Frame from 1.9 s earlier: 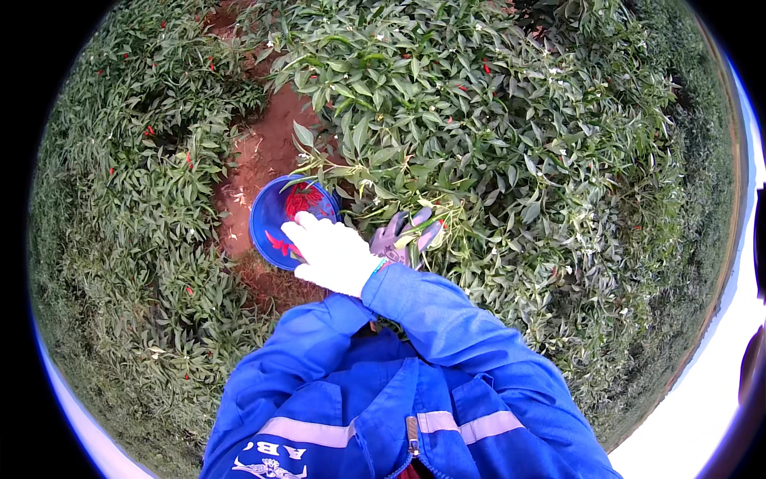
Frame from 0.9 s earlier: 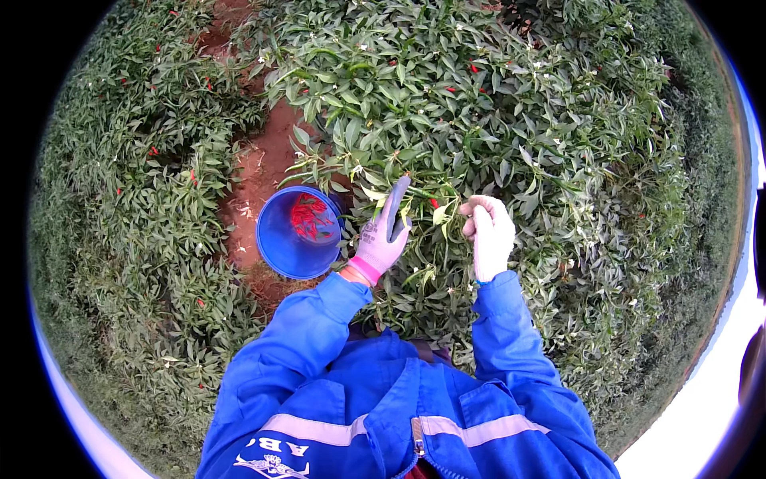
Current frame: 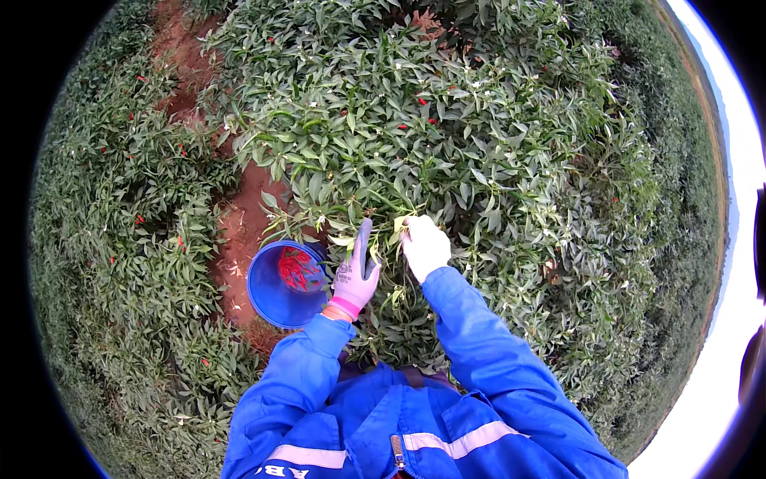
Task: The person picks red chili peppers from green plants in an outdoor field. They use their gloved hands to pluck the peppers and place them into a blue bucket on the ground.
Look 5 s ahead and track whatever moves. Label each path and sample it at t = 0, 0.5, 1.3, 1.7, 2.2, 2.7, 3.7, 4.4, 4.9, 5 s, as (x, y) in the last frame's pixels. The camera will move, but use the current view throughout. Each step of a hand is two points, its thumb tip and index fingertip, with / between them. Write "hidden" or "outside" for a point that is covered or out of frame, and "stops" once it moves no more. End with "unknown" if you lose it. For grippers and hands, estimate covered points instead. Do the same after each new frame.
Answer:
handful of red chili peppers: (392, 240) (392, 235) (414, 243) (417, 236) (416, 244) (467, 239) (284, 294) hidden hidden hidden
leafy chili branch: (373, 223) (363, 219) (380, 226) (380, 224) (377, 230) (408, 240) hidden hidden hidden hidden
left hand: (373, 259)/(364, 221) (367, 259)/(351, 222) (382, 262)/(373, 223) (386, 263)/(377, 223) (374, 257)/(358, 222) (417, 279)/(434, 246) (423, 301)/(416, 275) (415, 307)/(409, 278) (406, 310)/(399, 280) (403, 312)/(395, 280)
right hand: (402, 232)/(408, 225) (402, 235)/(400, 234) (423, 242)/(424, 234) (415, 233)/(422, 224) (425, 240)/(423, 239) (486, 236)/(480, 222) (362, 245)/(353, 236) (396, 246)/(394, 236) (396, 256)/(396, 243) (395, 250)/(396, 238)

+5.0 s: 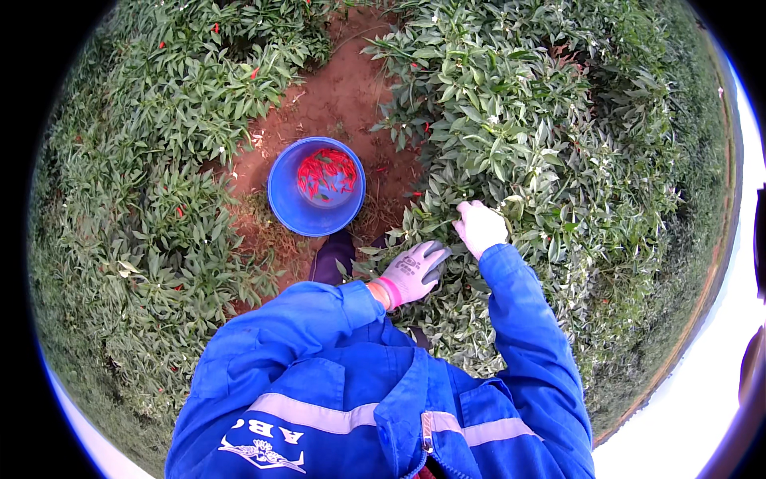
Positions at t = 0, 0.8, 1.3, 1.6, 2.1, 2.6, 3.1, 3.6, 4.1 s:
handful of red chili peppers: hidden hidden (573, 243) (576, 198) (574, 154) (571, 146) (572, 157) (553, 126) (574, 159)
left hand: (435, 280)/(448, 250) (401, 252)/(411, 218) (548, 162)/(570, 122) (535, 184)/(546, 157) (498, 188)/(506, 165) (500, 187)/(509, 164) (509, 179)/(518, 160) (504, 177)/(512, 157) (502, 177)/(509, 160)
right hand: (459, 224)/(466, 215) (465, 218)/(467, 214) (586, 219)/(581, 205) (568, 157)/(560, 148) (570, 151)/(570, 148) (566, 140)/(561, 142) (566, 153)/(564, 151) (552, 126)/(557, 128) (578, 152)/(574, 154)

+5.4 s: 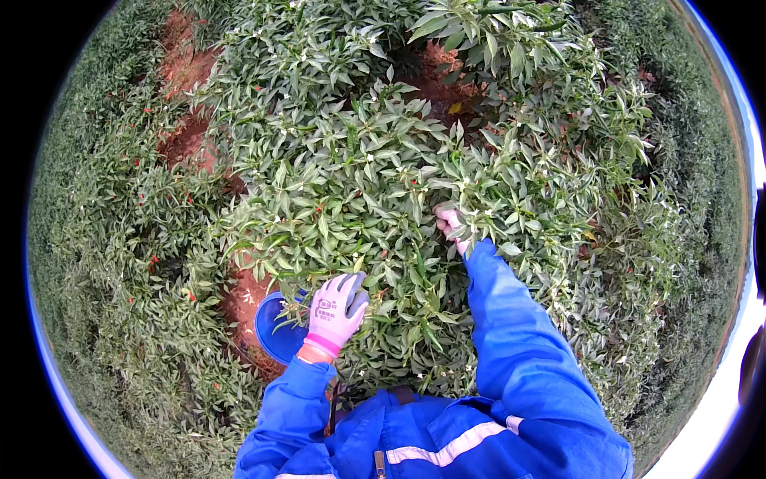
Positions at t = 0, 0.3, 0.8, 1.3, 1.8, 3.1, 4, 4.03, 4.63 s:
handful of red chili peppers: hidden (443, 206) (451, 178) (400, 188) (445, 210) hidden hidden hidden hidden
left hand: (367, 301)/(363, 273) (363, 301)/(359, 274) (359, 300)/(357, 275) (372, 306)/(364, 277) (347, 338)/(344, 313) (346, 360)/(338, 328) (386, 366)/(384, 335) (385, 364)/(383, 332) (389, 359)/(386, 328)
right hand: (439, 210)/(438, 211) (431, 209)/(432, 216) (432, 185)/(434, 182) (428, 184)/(431, 182) (427, 221)/(426, 221) (427, 351)/(424, 333) (369, 276)/(374, 250) (369, 281)/(373, 255) (398, 209)/(404, 203)

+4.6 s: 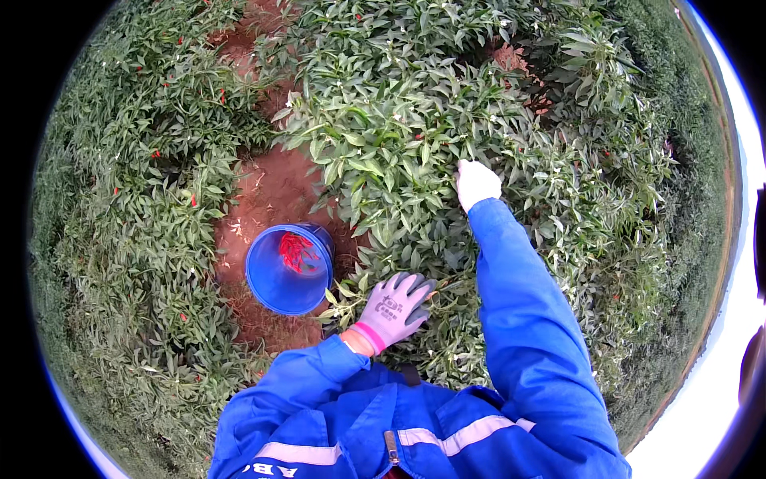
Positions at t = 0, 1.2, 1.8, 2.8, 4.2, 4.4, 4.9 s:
left hand: (423, 315)/(432, 281) (339, 363)/(309, 341) (289, 421)/(276, 410) (304, 467)/(298, 462) (295, 469)/(288, 469) (287, 460)/(281, 457) (281, 469)/(275, 464)
right hand: (458, 174)/(463, 171) (459, 171)/(465, 166) (414, 196)/(428, 172) (254, 472)/(254, 470) (265, 449)/(255, 446) (261, 443)/(254, 442) (253, 438)/(252, 437)

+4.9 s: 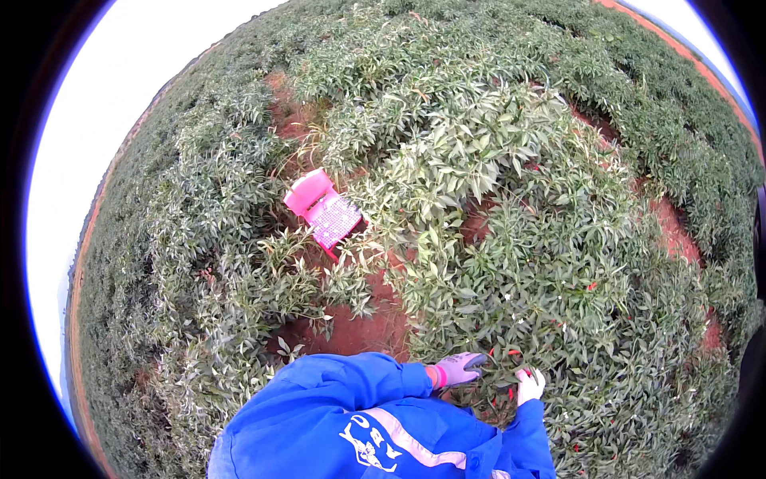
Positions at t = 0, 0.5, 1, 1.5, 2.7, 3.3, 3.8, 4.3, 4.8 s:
handful of red chili peppers: (529, 374) (520, 369) (522, 385) (524, 401) (501, 391) (511, 418) (498, 398) (502, 397) (512, 397)
left hand: (479, 376)/(488, 355) (470, 368)/(479, 350) (463, 360)/(472, 346) (467, 373)/(475, 361) (463, 370)/(470, 357) (467, 365)/(473, 356) (462, 360)/(469, 351) (459, 360)/(465, 352) (455, 355)/(461, 347)
right hand: (520, 370)/(521, 367) (516, 369)/(516, 364) (524, 381)/(525, 372) (520, 399)/(519, 400) (498, 394)/(501, 392) (515, 405)/(513, 400) (494, 401)/(506, 396) (501, 397)/(508, 398) (506, 391)/(509, 391)

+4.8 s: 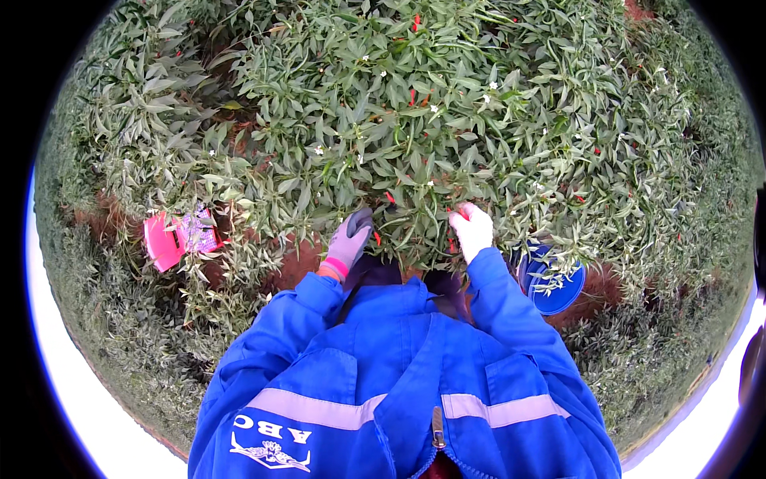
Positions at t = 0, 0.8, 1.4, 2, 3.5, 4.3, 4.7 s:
handful of red chili peppers: (463, 214) (382, 238) (374, 248) (563, 306) hidden hidden hidden
red chili pepper: (452, 245) (452, 245) (452, 245) (452, 245) (452, 245) (464, 235) hidden
left hand: (367, 228)/(367, 211) (357, 217)/(358, 204) (361, 229)/(372, 207) (352, 235)/(351, 212) (365, 268)/(361, 259) (368, 256)/(366, 249) (361, 257)/(358, 251)
right hand: (450, 216)/(455, 209) (375, 244)/(384, 255) (368, 252)/(367, 249) (571, 303)/(564, 302) (491, 234)/(491, 218) (470, 233)/(468, 219) (479, 227)/(479, 210)

